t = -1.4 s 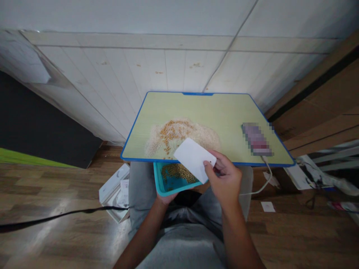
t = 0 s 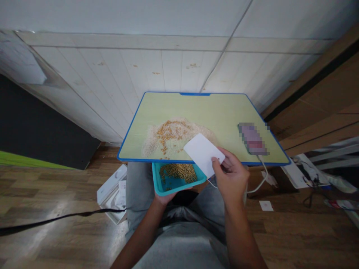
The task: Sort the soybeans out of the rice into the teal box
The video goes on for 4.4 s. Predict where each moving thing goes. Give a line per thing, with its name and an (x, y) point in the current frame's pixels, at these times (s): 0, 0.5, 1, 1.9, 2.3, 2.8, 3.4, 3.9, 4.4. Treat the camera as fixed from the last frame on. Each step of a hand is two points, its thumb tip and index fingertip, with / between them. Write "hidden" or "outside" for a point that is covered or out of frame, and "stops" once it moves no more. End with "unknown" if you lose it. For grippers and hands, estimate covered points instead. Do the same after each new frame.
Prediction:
white plastic scraper card: (204, 155) (198, 156) (190, 156) (189, 152) (194, 152) (189, 155) (201, 151) (205, 148) (195, 147)
right hand: (213, 158)/(216, 149) (207, 160)/(208, 152) (200, 160)/(200, 151) (198, 157)/(197, 147) (204, 156)/(204, 148) (199, 158)/(199, 150) (208, 156)/(212, 146) (213, 152)/(216, 143) (204, 152)/(206, 143)

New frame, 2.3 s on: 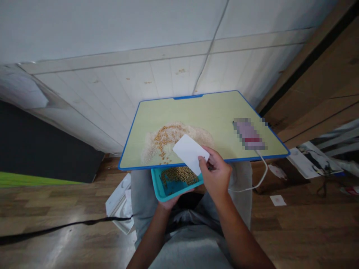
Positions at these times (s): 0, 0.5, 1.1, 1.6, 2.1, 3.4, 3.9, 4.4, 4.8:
white plastic scraper card: (191, 154) (185, 157) (197, 152) (201, 149) (192, 149) (185, 146) (181, 147) (176, 150) (174, 152)
right hand: (200, 157)/(200, 149) (195, 160)/(195, 151) (205, 156)/(207, 147) (209, 152)/(211, 143) (200, 153)/(201, 144) (195, 146)/(192, 138) (191, 147)/(187, 139) (185, 149)/(182, 142) (184, 150)/(180, 143)

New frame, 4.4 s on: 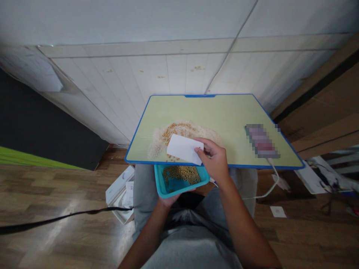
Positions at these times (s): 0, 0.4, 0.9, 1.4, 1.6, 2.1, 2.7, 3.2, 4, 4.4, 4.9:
white plastic scraper card: (185, 149) (183, 151) (183, 151) (183, 151) (183, 154) (179, 152) (184, 156) (195, 154) (191, 151) (197, 149) (213, 146)
right hand: (195, 149)/(192, 141) (194, 149)/(190, 141) (194, 150)/(190, 142) (194, 150)/(189, 142) (194, 151)/(190, 144) (189, 152)/(185, 143) (194, 157)/(194, 148) (205, 156)/(206, 148) (200, 154)/(200, 146) (206, 153)/(207, 145) (221, 150)/(223, 142)

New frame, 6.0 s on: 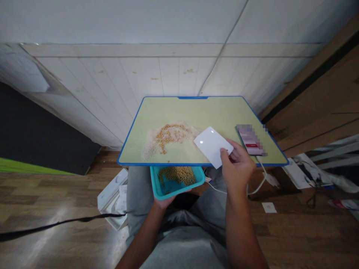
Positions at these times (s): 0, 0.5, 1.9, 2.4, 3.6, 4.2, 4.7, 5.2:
white plastic scraper card: (213, 146) (211, 147) (193, 145) (184, 149) (170, 148) (164, 151) (165, 156) (195, 142)
teal plastic box: (176, 179) (176, 179) (173, 178) (171, 179) (166, 180) stops
left hand: (159, 171)/(172, 167) (159, 171)/(172, 167) (156, 168)/(171, 166) (157, 169)/(169, 166) (148, 173)/(163, 166) stops
right hand: (221, 149)/(224, 141) (219, 149)/(221, 141) (202, 147)/(201, 139) (194, 149)/(191, 141) (181, 144)/(174, 141) (175, 148)/(166, 145) (177, 152)/(170, 149) (205, 145)/(211, 141)

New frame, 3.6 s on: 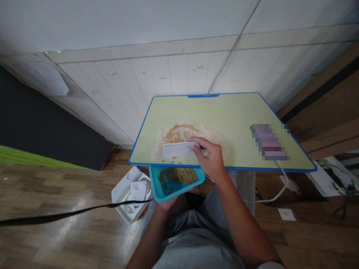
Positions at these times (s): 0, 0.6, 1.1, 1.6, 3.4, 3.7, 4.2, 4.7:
white plastic scraper card: (181, 149) (174, 153) (176, 158) (207, 144) (193, 152) (192, 152) (192, 155) (197, 156)
left hand: (158, 173)/(172, 167) (156, 173)/(172, 166) (157, 172)/(171, 165) (157, 172)/(172, 166) (160, 171)/(174, 165) (160, 171)/(175, 165) (160, 170)/(174, 165) (167, 170)/(177, 163)
right hand: (192, 146)/(185, 142) (185, 150)/(177, 147) (187, 154)/(180, 151) (218, 148)/(225, 143) (204, 156)/(200, 150) (202, 157)/(199, 150) (204, 157)/(198, 151) (207, 158)/(201, 152)

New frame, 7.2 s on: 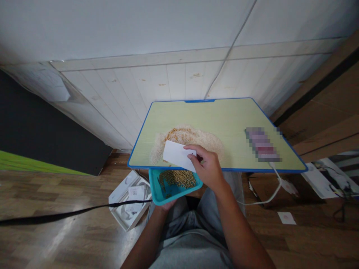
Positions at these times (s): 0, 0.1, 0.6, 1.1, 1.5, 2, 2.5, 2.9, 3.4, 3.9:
white plastic scraper card: (180, 155) (179, 155) (175, 156) (171, 156) (170, 156) (169, 159) (197, 144) (180, 164) (198, 155) (204, 153)
right hand: (190, 155)/(182, 149) (189, 155)/(182, 150) (185, 155)/(177, 151) (181, 155)/(173, 152) (180, 156)/(172, 154) (180, 157)/(171, 156) (207, 151)/(205, 144) (190, 166)/(186, 159) (206, 159)/(205, 153) (212, 158)/(212, 152)

